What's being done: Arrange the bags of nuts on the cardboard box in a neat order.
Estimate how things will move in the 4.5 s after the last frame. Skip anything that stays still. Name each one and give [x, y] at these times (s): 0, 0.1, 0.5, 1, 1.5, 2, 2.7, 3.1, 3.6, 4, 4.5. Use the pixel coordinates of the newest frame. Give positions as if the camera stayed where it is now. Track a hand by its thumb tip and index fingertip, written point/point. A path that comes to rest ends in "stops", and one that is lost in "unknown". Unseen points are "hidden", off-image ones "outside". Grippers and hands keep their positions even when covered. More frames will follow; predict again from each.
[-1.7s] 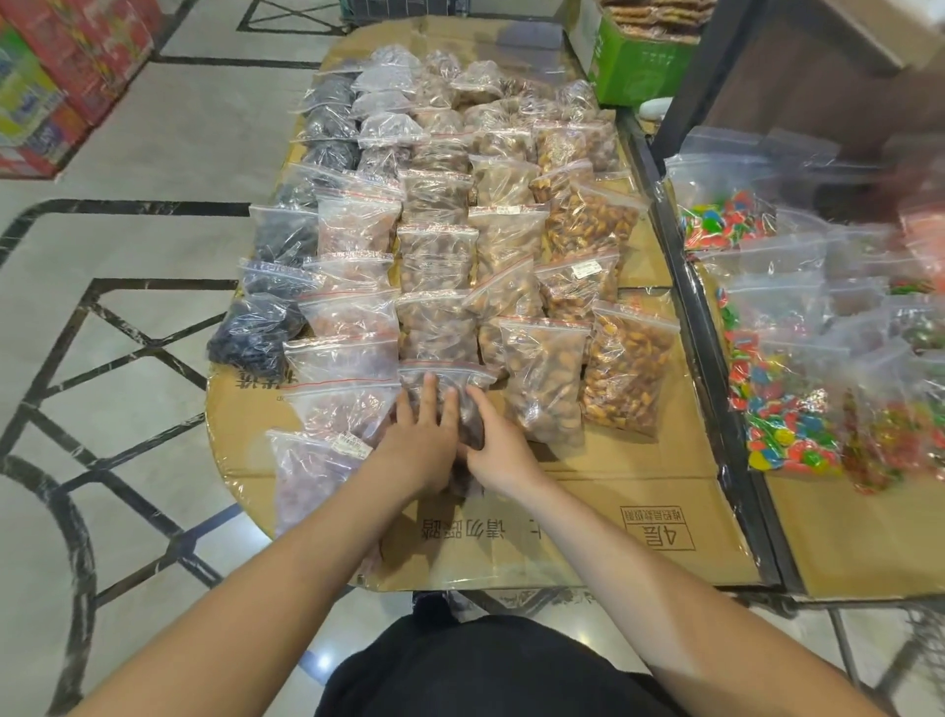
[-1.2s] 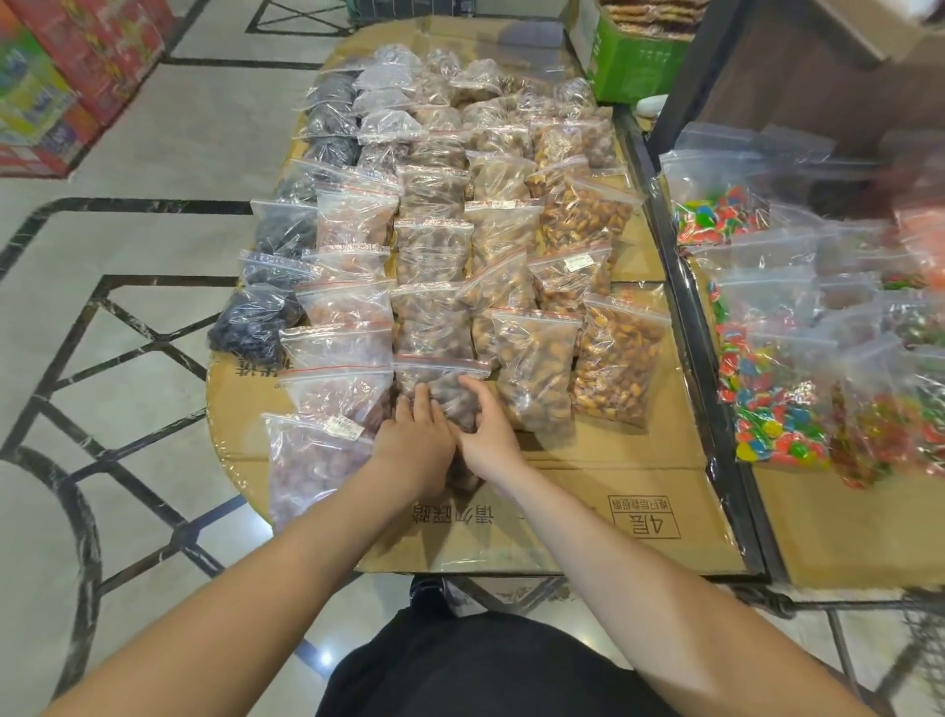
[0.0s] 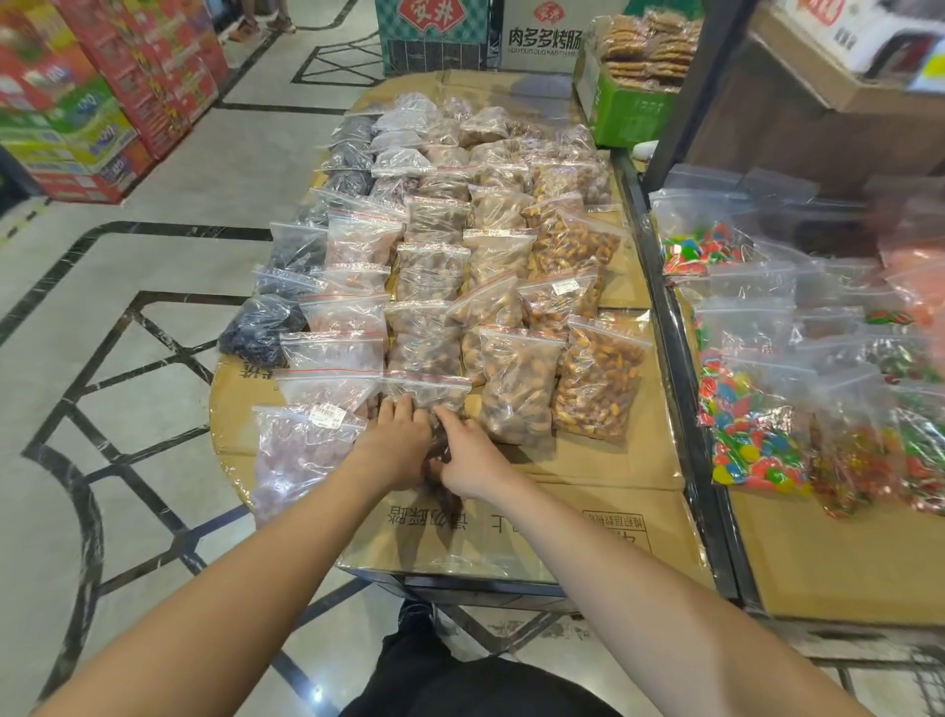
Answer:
clear bag of tan pecans: [499, 208] [499, 208] [499, 208] [499, 208] [499, 208] [496, 211] [495, 222] [495, 227] stops
left hand: [420, 466]/[413, 415] [418, 465]/[416, 405] [427, 439]/[434, 386] [469, 314]/[450, 285] [478, 226]/[466, 209] [495, 212]/[488, 204] [493, 220]/[482, 198] [497, 228]/[492, 211] [494, 233]/[484, 218] [494, 241]/[484, 226] [483, 248]/[483, 234]
right hand: [430, 465]/[436, 404] [432, 459]/[441, 404] [452, 436]/[453, 400] [486, 313]/[504, 282] [492, 222]/[507, 201] [501, 207]/[511, 206] [498, 217]/[507, 208] [502, 214]/[511, 202] [501, 233]/[509, 225] [502, 228]/[504, 230] [502, 234]/[499, 235]

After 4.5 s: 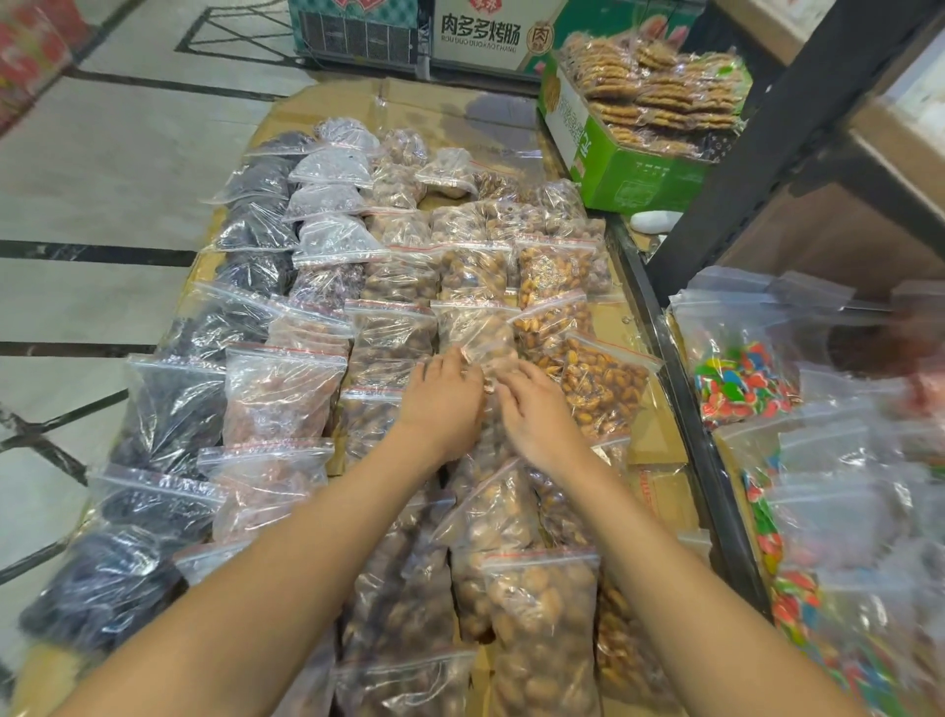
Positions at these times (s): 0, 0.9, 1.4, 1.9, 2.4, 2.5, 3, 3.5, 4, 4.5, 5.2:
clear bag of tan pecans: [495, 517] [495, 517] [495, 517] [495, 517] [495, 517] [495, 517] [495, 517] [495, 517] [495, 517] [509, 563] [510, 553]
left hand: [473, 397]/[468, 366] [490, 481]/[473, 449] [494, 478]/[483, 445] [480, 494]/[489, 422] [482, 482]/[491, 426] [477, 489]/[492, 429] [490, 504]/[491, 480] [494, 504]/[488, 481] [507, 610]/[490, 581] [508, 623]/[508, 565] [503, 629]/[533, 573]
right hand: [502, 386]/[493, 374] [495, 452]/[514, 425] [500, 454]/[517, 422] [509, 484]/[498, 428] [500, 487]/[498, 433] [504, 489]/[506, 434] [499, 500]/[510, 454] [513, 496]/[511, 483] [543, 595]/[535, 550] [532, 603]/[535, 564] [515, 621]/[536, 563]

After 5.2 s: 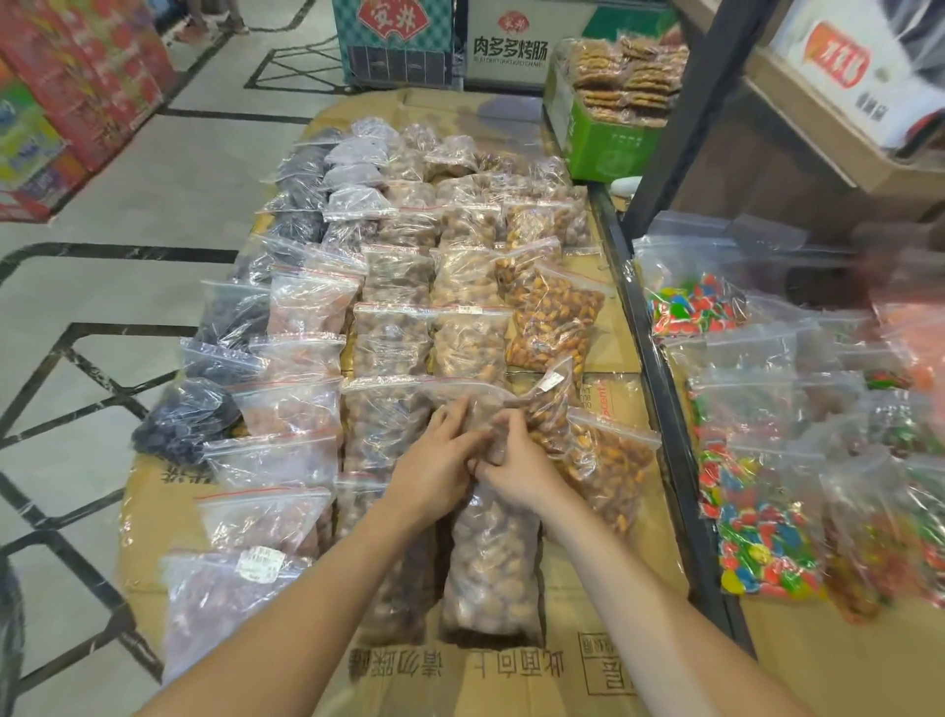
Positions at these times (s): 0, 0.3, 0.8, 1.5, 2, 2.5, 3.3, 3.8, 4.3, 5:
clear bag of tan pecans: [493, 562] [493, 562] [493, 562] [493, 562] [493, 562] [493, 562] [483, 523] [479, 521] [474, 528] [465, 550]
left hand: [464, 467]/[490, 431] [449, 462]/[469, 400] [467, 456]/[468, 428] [462, 460]/[467, 434] [455, 481]/[459, 453] [477, 522]/[470, 481] [482, 557]/[469, 506] [475, 574]/[466, 524] [464, 582]/[462, 514] [511, 466]/[488, 420]
right hand: [472, 460]/[492, 422] [483, 399]/[509, 398] [490, 445]/[509, 421] [488, 468]/[479, 436] [490, 481]/[483, 484] [513, 509]/[514, 486] [497, 574]/[495, 516] [491, 595]/[498, 513] [474, 605]/[500, 505] [523, 498]/[544, 443]

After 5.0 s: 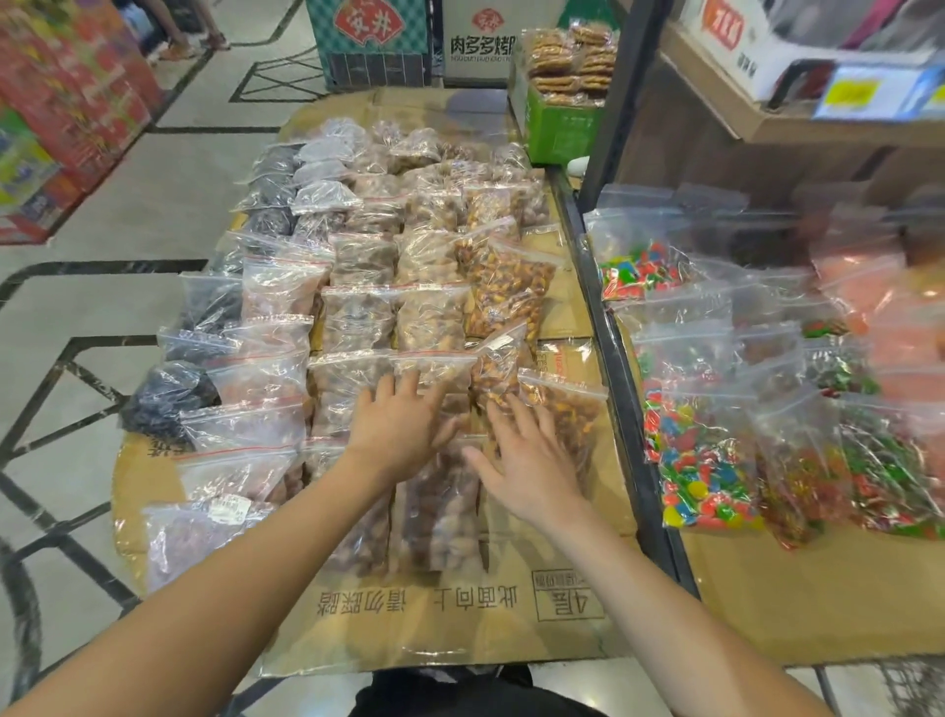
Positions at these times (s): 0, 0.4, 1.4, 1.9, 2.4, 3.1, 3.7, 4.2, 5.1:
left hand: [457, 416]/[439, 379] [474, 333]/[454, 309] [480, 254]/[479, 255] [486, 253]/[486, 225] [485, 262]/[484, 243] [474, 277]/[486, 239] [471, 272]/[487, 249] [503, 294]/[494, 267] [494, 325]/[483, 307]
right hand: [467, 443]/[490, 397] [503, 347]/[519, 317] [499, 252]/[516, 234] [499, 253]/[519, 220] [500, 256]/[508, 232] [503, 264]/[511, 239] [504, 253]/[510, 247] [526, 296]/[548, 289] [512, 316]/[529, 284]

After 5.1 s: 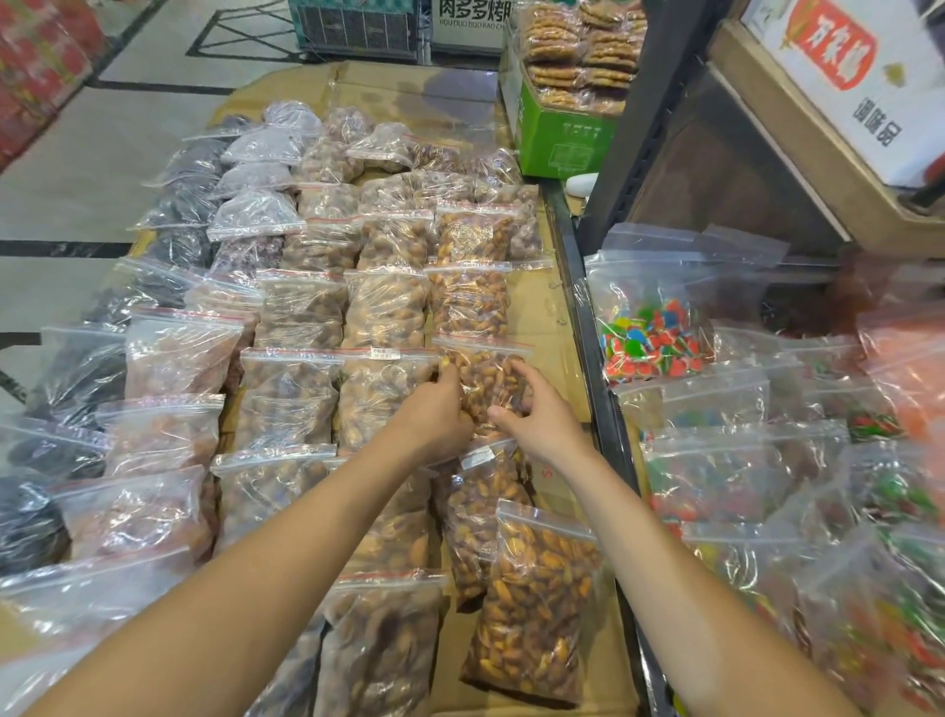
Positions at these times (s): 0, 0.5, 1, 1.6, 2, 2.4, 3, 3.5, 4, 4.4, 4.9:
bag of almonds with white label: [481, 507] [481, 507] [481, 507] [481, 507] [481, 507] [489, 486] [496, 495] [492, 496] [491, 502] [489, 506] [484, 507]
left hand: [466, 416]/[453, 385] [467, 422]/[467, 366] [459, 425]/[454, 369] [465, 442]/[459, 368] [460, 452]/[454, 407] [473, 527]/[463, 495] [483, 559]/[479, 483] [485, 555]/[476, 481] [494, 559]/[475, 488] [464, 557]/[472, 480] [481, 632]/[489, 572]
right hand: [490, 404]/[513, 356] [485, 406]/[506, 357] [488, 425]/[489, 366] [484, 438]/[488, 380] [500, 450]/[511, 414] [497, 514]/[522, 483] [507, 529]/[516, 485] [498, 551]/[511, 481] [493, 567]/[511, 489] [490, 556]/[511, 485] [554, 585]/[568, 542]

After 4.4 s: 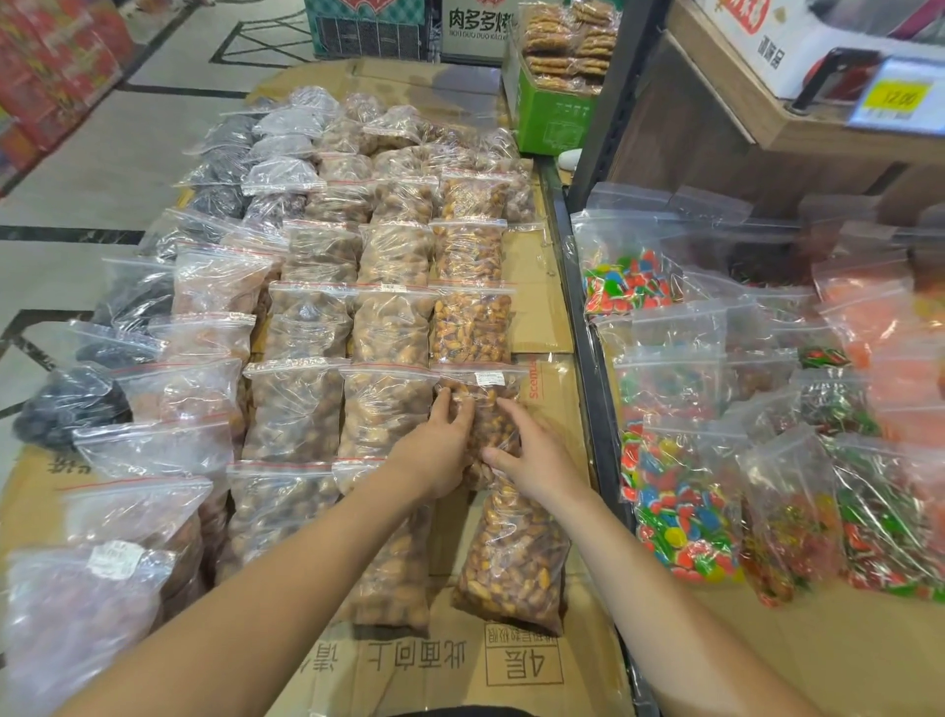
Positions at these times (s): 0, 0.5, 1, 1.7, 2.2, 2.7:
clear bag of almonds: [515, 550] [515, 550] [513, 510] [478, 515] stops
left hand: [458, 453]/[467, 390] [471, 501]/[479, 458] [506, 552]/[490, 483] [469, 562]/[465, 493] [478, 595]/[463, 518] [476, 584]/[458, 527]
right hand: [481, 448]/[500, 394] [534, 468]/[548, 439] [535, 539]/[549, 490] [496, 558]/[510, 494] [493, 571]/[505, 505] [482, 578]/[502, 509]

